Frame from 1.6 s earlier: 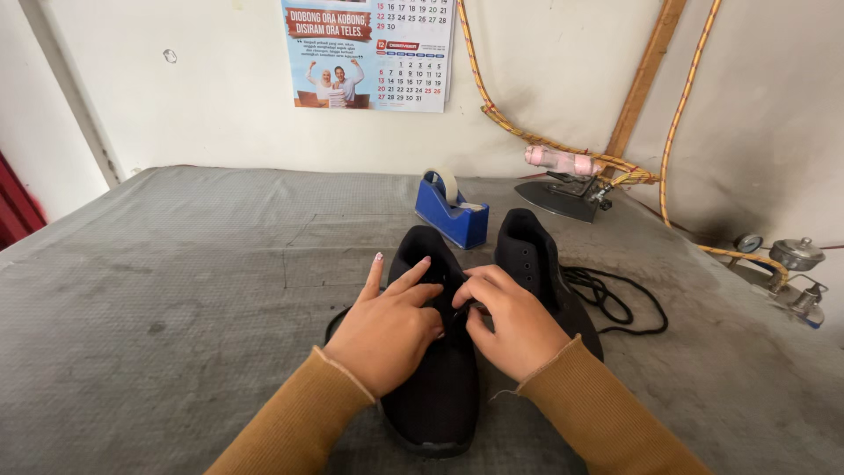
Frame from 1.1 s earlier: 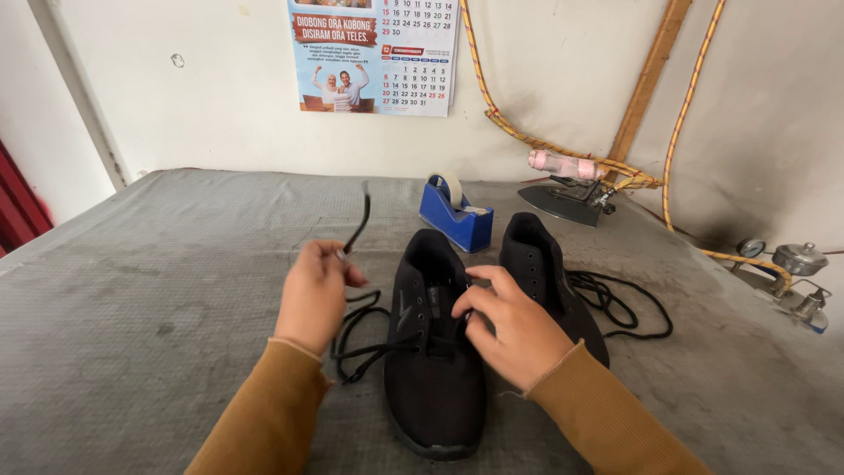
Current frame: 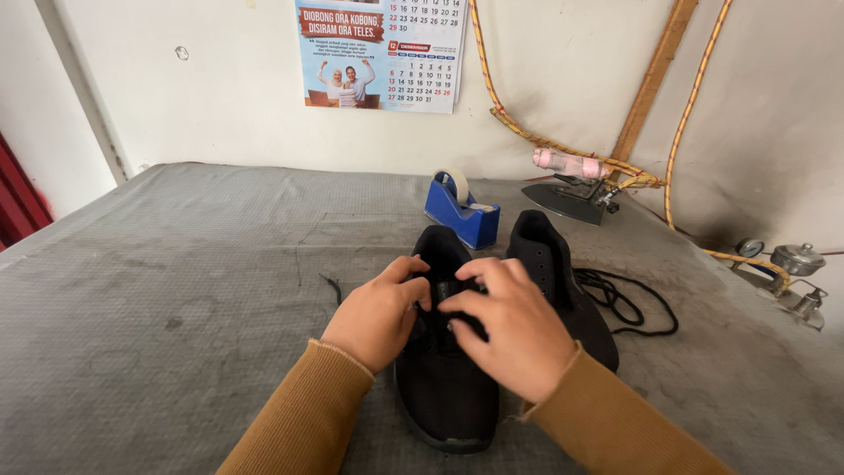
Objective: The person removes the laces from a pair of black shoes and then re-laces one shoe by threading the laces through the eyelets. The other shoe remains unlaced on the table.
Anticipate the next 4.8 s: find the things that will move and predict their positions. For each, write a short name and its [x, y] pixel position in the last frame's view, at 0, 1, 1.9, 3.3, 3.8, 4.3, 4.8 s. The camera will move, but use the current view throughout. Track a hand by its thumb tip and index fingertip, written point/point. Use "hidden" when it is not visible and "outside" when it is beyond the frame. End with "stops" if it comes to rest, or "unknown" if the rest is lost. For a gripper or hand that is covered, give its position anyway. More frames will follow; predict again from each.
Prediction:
black shoelace: [438, 327] [431, 322] [456, 296] [446, 306] [447, 314] [412, 305] [448, 324]
left hand: [409, 306]/[419, 306] [407, 310]/[418, 307] [431, 332]/[439, 318] [436, 297]/[433, 303] [461, 354]/[457, 338] [376, 252]/[375, 244] [438, 310]/[442, 308]
right hand: [458, 328]/[450, 311] [445, 337]/[440, 329] [488, 309]/[473, 294] [480, 304]/[484, 297] stops

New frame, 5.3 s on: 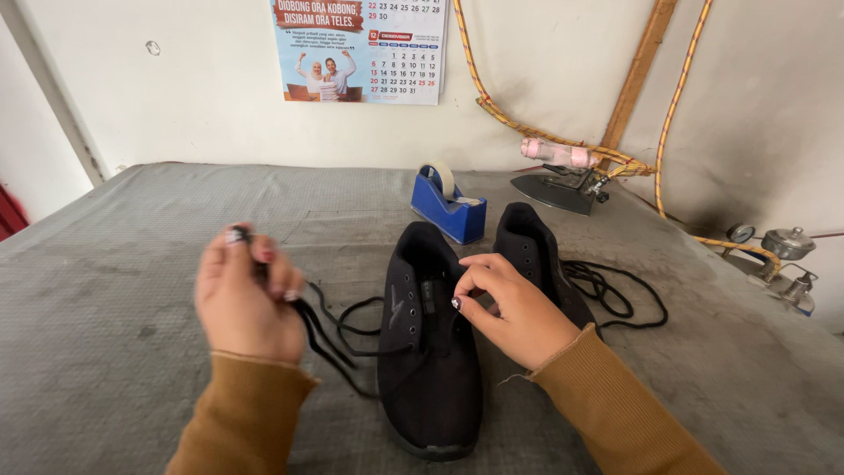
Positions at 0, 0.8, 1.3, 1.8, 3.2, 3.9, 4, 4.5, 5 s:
black sneaker: [429, 343] [426, 348] [428, 353] [433, 350] [459, 345] [441, 354] [441, 354] [441, 354] [414, 342]
black shoelace: [332, 336] [421, 341] [564, 259] [495, 364] [445, 231] [364, 273] [335, 275] [331, 332] [297, 293]
left hand: [230, 235]/[247, 233] [401, 316]/[428, 305] [460, 346]/[431, 306] [496, 283]/[449, 224] [453, 279]/[452, 260] [345, 206]/[336, 192] [311, 214]/[320, 197] [302, 309]/[286, 266] [315, 324]/[306, 291]
right hand: [458, 305]/[464, 301] [448, 344]/[441, 331] [650, 150]/[644, 154] [466, 239]/[453, 231] [472, 186]/[462, 213] [346, 232]/[342, 224] [320, 249]/[308, 238] [374, 289]/[364, 275] [402, 380]/[416, 291]

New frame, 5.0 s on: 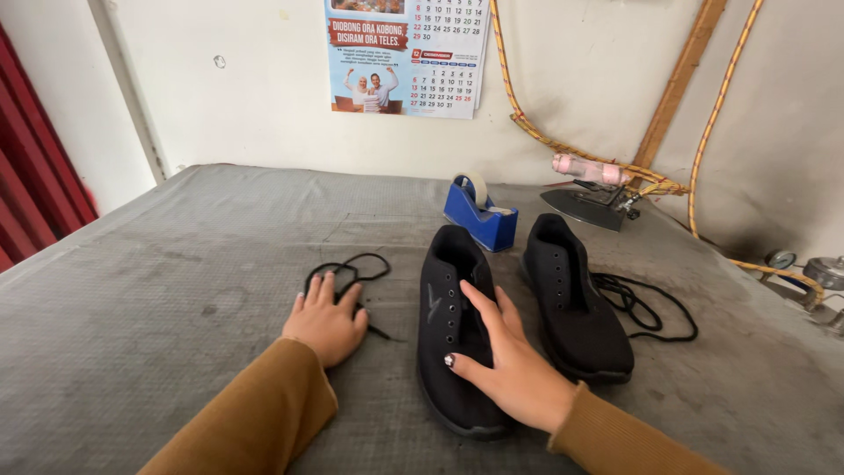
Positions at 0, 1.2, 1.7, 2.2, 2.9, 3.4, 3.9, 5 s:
black sneaker: [460, 330] [392, 286] stops
black sneaker: [572, 300] [566, 297] [538, 308] [537, 325] stops
black shoelace: [350, 281] [287, 275] stops
black shoelace: [641, 305] [641, 305] [641, 305] [625, 270] [651, 263] [674, 241] [666, 248] [673, 249]
left hand: [365, 310]/[356, 281] [546, 286]/[514, 235] [532, 313]/[502, 266] [517, 343]/[492, 274] [527, 323]/[527, 312] [540, 338]/[540, 330] [536, 343]/[540, 336] [538, 327]/[535, 324]
right hand: [451, 360]/[466, 282] [599, 266]/[593, 247] [545, 317]/[547, 282] [600, 270]/[595, 262] [668, 244]/[652, 222] [572, 336]/[565, 325] [573, 342]/[572, 335] [566, 352]/[557, 316]

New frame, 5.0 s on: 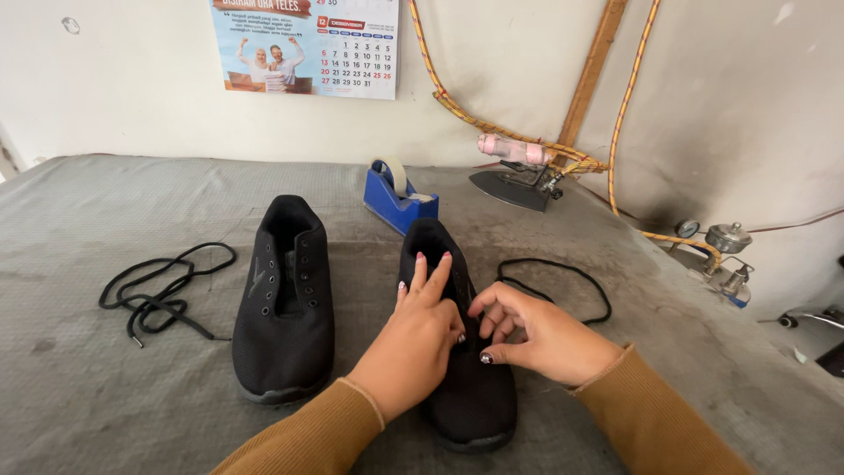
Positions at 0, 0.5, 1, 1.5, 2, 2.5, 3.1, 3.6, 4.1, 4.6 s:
black sneaker: [456, 335] [456, 337] [450, 337] [443, 340] [438, 340] [438, 342] [443, 354] [452, 348] [450, 351] [442, 360]
black shoelace: [543, 293] [535, 291] [504, 315] [537, 298] [535, 299] [535, 304] [372, 303] [525, 307] [389, 279] [406, 314]
left hand: [455, 336]/[452, 333] [441, 300]/[437, 281] [434, 361]/[443, 320] [417, 363]/[425, 327] [415, 363]/[425, 324] [416, 346]/[419, 336] [185, 151]/[186, 151] [425, 360]/[416, 336] [326, 206]/[330, 210] [367, 247]/[357, 216]
right hand: [487, 361]/[476, 320] [468, 306]/[462, 296] [481, 267]/[471, 259] [443, 343]/[445, 336] [438, 351]/[438, 344] [439, 376]/[436, 330] [438, 391]/[436, 303] [450, 377]/[438, 310] [446, 381]/[433, 315] [511, 331]/[492, 289]

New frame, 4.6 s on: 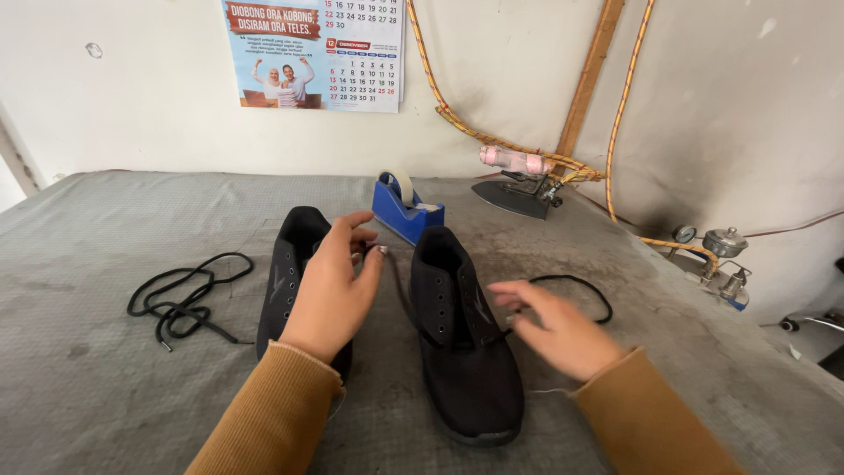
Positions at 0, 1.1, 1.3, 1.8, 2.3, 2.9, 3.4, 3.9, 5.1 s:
black sneaker: [462, 336] [462, 336] [462, 336] [462, 336] [462, 336] [462, 336] [462, 336] [442, 337] [418, 331]
black shoelace: [415, 310] [454, 265] [457, 266] [488, 248] [484, 279] [451, 278] [484, 343] [488, 343] [440, 324]
left hand: [378, 248]/[368, 220] [452, 208]/[456, 208] [458, 209]/[464, 204] [418, 253]/[420, 254] [416, 281]/[419, 270] [375, 243]/[378, 237] [381, 254]/[380, 251] [436, 333]/[439, 319] [426, 320]/[425, 316]
right hand: [514, 327]/[496, 288] [464, 227]/[458, 220] [462, 222]/[454, 218] [572, 231]/[571, 230] [596, 261]/[596, 263] [630, 223]/[629, 222] [636, 204]/[632, 202] [473, 328]/[475, 319] [448, 335]/[443, 300]

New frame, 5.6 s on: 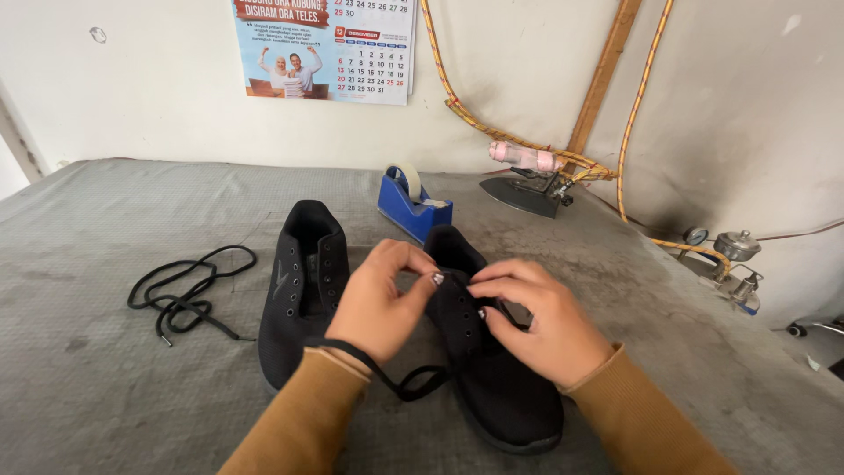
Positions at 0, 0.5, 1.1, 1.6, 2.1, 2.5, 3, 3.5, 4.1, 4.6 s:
black shoelace: [438, 323] [518, 312] [484, 342] [478, 345] [474, 346] [429, 358] [406, 366] [398, 317] [382, 330] [415, 358]
left hand: [434, 279]/[428, 274] [495, 341]/[453, 324] [475, 360]/[449, 334] [467, 346]/[453, 335] [462, 343]/[460, 336] [429, 269]/[427, 268] [428, 314]/[429, 282] [363, 232]/[369, 238] [292, 213]/[286, 206] [449, 320]/[438, 323]
right hand: [484, 312]/[479, 287] [578, 220]/[555, 212] [506, 332]/[487, 319] [487, 340]/[484, 328] [484, 344]/[477, 331] [483, 349]/[466, 311] [506, 329]/[472, 299] [517, 329]/[470, 315] [512, 326]/[470, 318] [516, 325]/[468, 311]

